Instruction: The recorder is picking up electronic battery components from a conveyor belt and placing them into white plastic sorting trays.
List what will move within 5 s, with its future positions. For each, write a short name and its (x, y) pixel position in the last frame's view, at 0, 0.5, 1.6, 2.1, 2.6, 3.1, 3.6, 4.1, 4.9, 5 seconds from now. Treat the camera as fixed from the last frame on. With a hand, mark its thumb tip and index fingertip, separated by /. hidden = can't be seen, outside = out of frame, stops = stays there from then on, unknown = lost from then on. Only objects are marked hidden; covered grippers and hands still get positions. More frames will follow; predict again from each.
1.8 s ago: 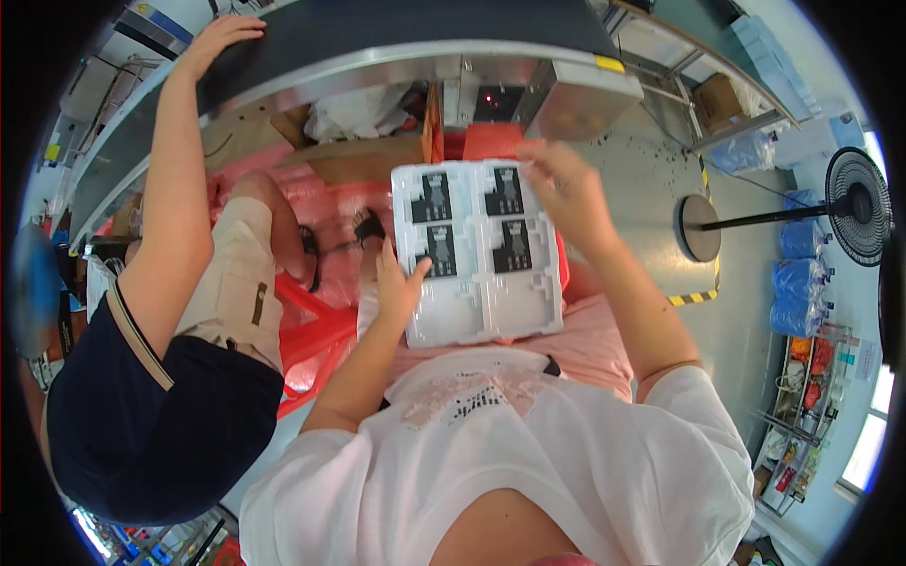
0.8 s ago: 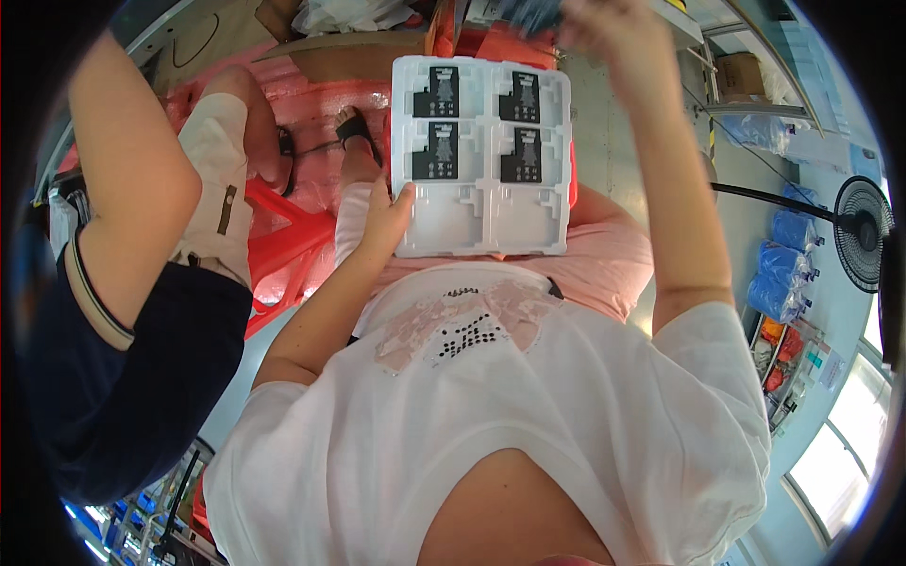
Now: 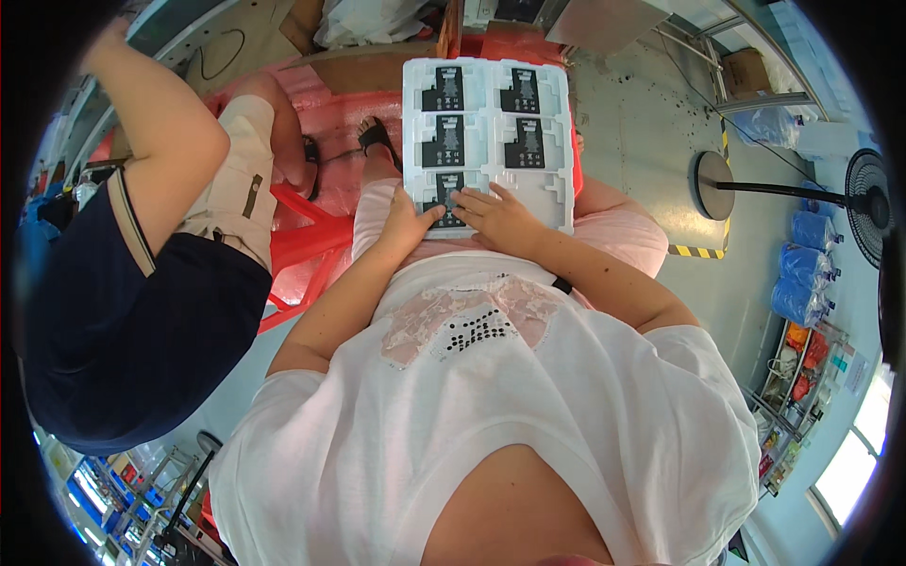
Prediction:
black L-shaped battery: hidden hidden hidden hidden hidden outside outside (537, 205) hidden hidden
white plastic sorting tray: hidden hidden hidden hidden hidden hidden outside outside (475, 157) (485, 159)
left hand: (439, 213)/(414, 183) (182, 28)/(201, 12) unknown

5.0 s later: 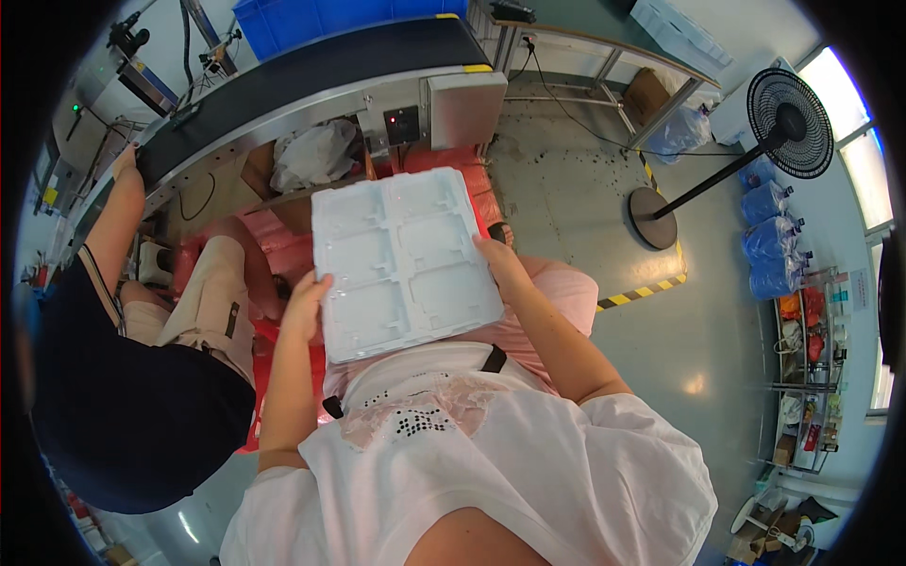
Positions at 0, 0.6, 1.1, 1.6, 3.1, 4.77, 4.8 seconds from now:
white plastic sorting tray: (403, 263) (415, 253) (371, 188) (385, 236) (411, 255) stops
black L-shaped battery: hidden (223, 91) (223, 91) (223, 91) (440, 21) (427, 200) (427, 200)
black L-shaped battery: hidden (159, 113) (159, 113) (159, 113) (340, 35) (362, 216) (368, 213)
left hand: (329, 276)/(337, 268) (357, 274)/(343, 263) (349, 248)/(324, 189) (310, 249)/(312, 240) (342, 49)/(331, 35) (343, 214)/(321, 204) (338, 199)/(321, 189)
right hand: (477, 241)/(466, 244) (478, 254)/(486, 246) (481, 238)/(473, 210) (455, 175)/(454, 160) (446, 20)/(476, 17) (409, 32)/(416, 34) (410, 20)/(424, 22)

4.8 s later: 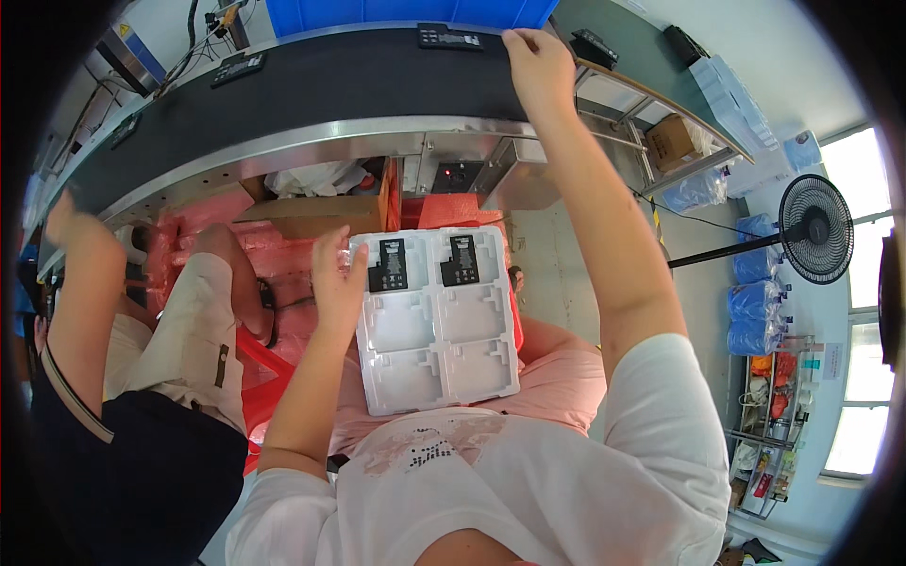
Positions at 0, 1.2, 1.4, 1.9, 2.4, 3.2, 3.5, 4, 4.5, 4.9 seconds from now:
black L-shaped battery: (450, 37) (470, 313) stops
black L-shaped battery: (238, 68) (345, 123) (364, 278) (394, 319) stops
black L-shaped battery: (125, 130) (125, 130) (125, 130) (125, 130) (252, 62) (435, 37) (509, 154) (472, 362) (465, 353) (466, 353)
black L-shaped battery: hidden hidden (164, 156) (164, 156) (164, 156) (295, 52) (341, 48) (383, 125) (400, 383) (403, 375)
left hand: (360, 251)/(340, 233) (345, 119)/(313, 96) (352, 273)/(339, 261) (388, 329)/(366, 302) (394, 333)/(359, 301) (277, 40)/(266, 12) (323, 52)/(332, 22) (383, 103)/(375, 85) (383, 375)/(380, 369) (389, 379)/(364, 352)
right hand: (499, 43)/(510, 47) (472, 323)/(466, 298) (468, 344)/(464, 321) (469, 334)/(463, 314) (476, 318)/(470, 306) (443, 38)/(484, 37) (521, 155)/(541, 134) (488, 362)/(485, 335) (474, 393)/(468, 373) (477, 398)/(467, 372)

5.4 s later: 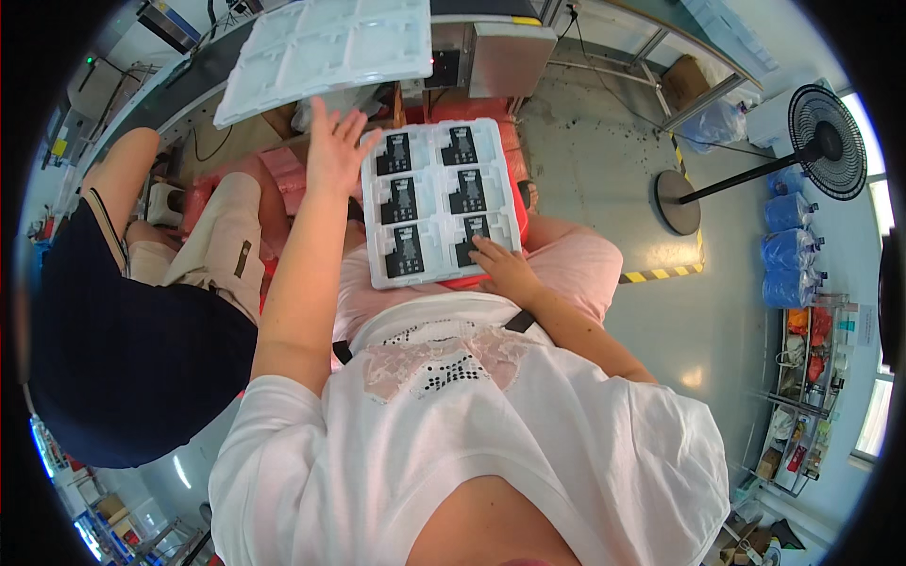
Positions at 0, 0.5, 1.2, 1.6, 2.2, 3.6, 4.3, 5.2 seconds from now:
white plastic sorting tray: (328, 50) (368, 60) (393, 160) (433, 211) (438, 202) stops
black L-shaped battery: hidden outside outside outside outside outside (461, 143) (458, 144)
black L-shaped battery: hidden hidden (185, 53) (185, 53) (185, 53) outside (381, 90) (392, 158)
left hand: (320, 104)/(341, 114) (331, 107)/(346, 93) (330, 227)/(304, 204) (359, 234)/(344, 227) (375, 229)/(370, 233) (363, 2)/outside (388, 116)/(351, 105) (375, 172)/(353, 152)
right hand: (485, 285)/(473, 254) (470, 273)/(468, 238) (480, 128)/(464, 126) (484, 178)/(490, 181) (500, 210)/(514, 186) outside (469, 169)/(454, 130) (445, 96)/(443, 88)

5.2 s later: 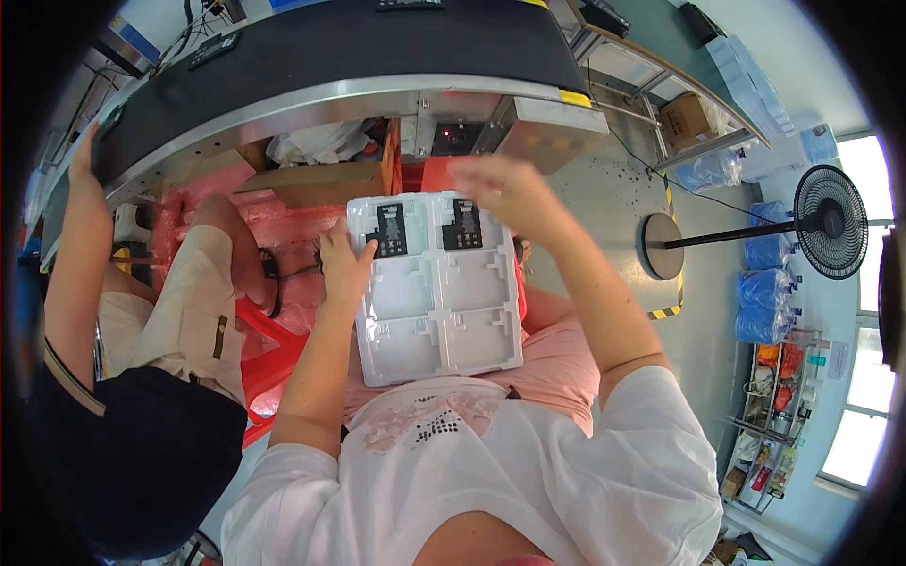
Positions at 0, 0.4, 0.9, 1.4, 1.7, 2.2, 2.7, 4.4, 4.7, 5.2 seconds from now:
black L-shaped battery: (409, 4) outside (481, 32) (475, 286) (468, 280) (463, 278) (471, 280) stops
black L-shaped battery: (214, 50) (214, 50) (333, 6) (353, 16) (369, 25) (376, 289) (397, 285) stops
black L-shaped battery: (110, 122) (110, 122) (110, 122) (110, 122) (110, 122) (110, 122) hidden (496, 340) (495, 352) (489, 366)
black L-shaped battery: hidden hidden hidden hidden (144, 120) (144, 120) (144, 120) hidden (400, 300) (413, 342)
left hand: (366, 240)/(341, 216) (279, 46)/(279, 28) (318, 15)/outside (384, 8)/outside (361, 14)/outside (360, 283)/(356, 276) (391, 297)/(350, 271) unknown
right hand: (463, 184)/(459, 165) outside/(517, 3) (522, 15)/(529, 13) (482, 277)/(486, 260) (462, 319)/(467, 283) (470, 322)/(462, 288) (474, 310)/(471, 278) (491, 329)/(489, 312) (478, 346)/(474, 320) (480, 364)/(475, 332)

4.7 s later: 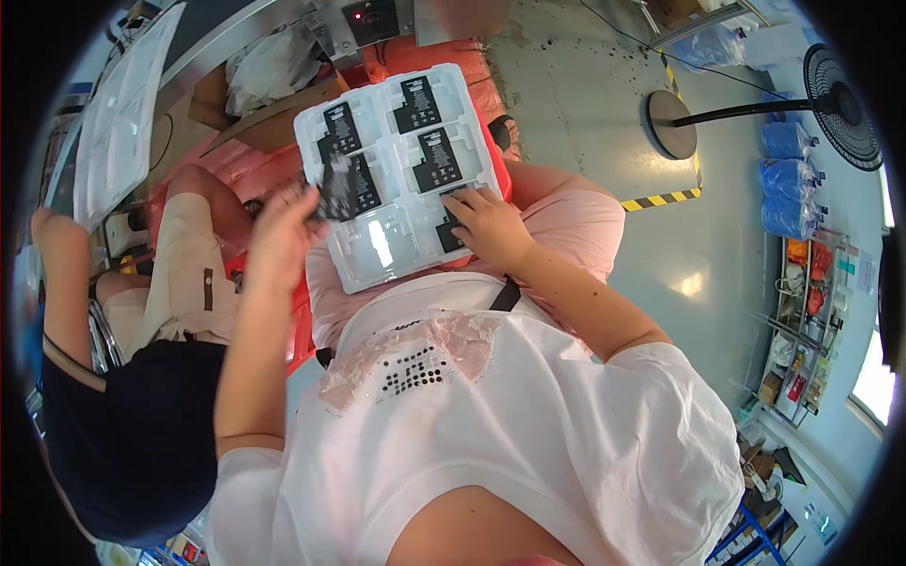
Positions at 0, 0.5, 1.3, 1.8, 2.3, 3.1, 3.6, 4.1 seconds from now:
black L-shaped battery: (454, 222) (447, 237) (445, 248) (448, 282) (448, 282) (448, 282) hidden hidden
black L-shaped battery: (337, 190) (388, 240) (373, 240) (372, 249) (364, 319) (364, 319) (364, 319) hidden
white plastic sorting tray: (125, 120) (125, 120) (212, 56) (258, 41) (303, 150) (316, 161) (285, 416) (395, 187)
left hand: (310, 189)/(316, 188) (376, 257)/(355, 244) (244, 81)/(275, 73) (236, 41)/(249, 38) (195, 233)/(210, 207) (217, 226)/(211, 192) (98, 161)/(141, 56) (339, 199)/(302, 191)
right hand: (459, 231)/(448, 202) (469, 252)/(455, 217) (469, 248)/(454, 219) (402, 275)/(378, 264) (425, 225)/(410, 211) (482, 173)/(495, 141) (471, 217)/(470, 83) (487, 220)/(483, 209)

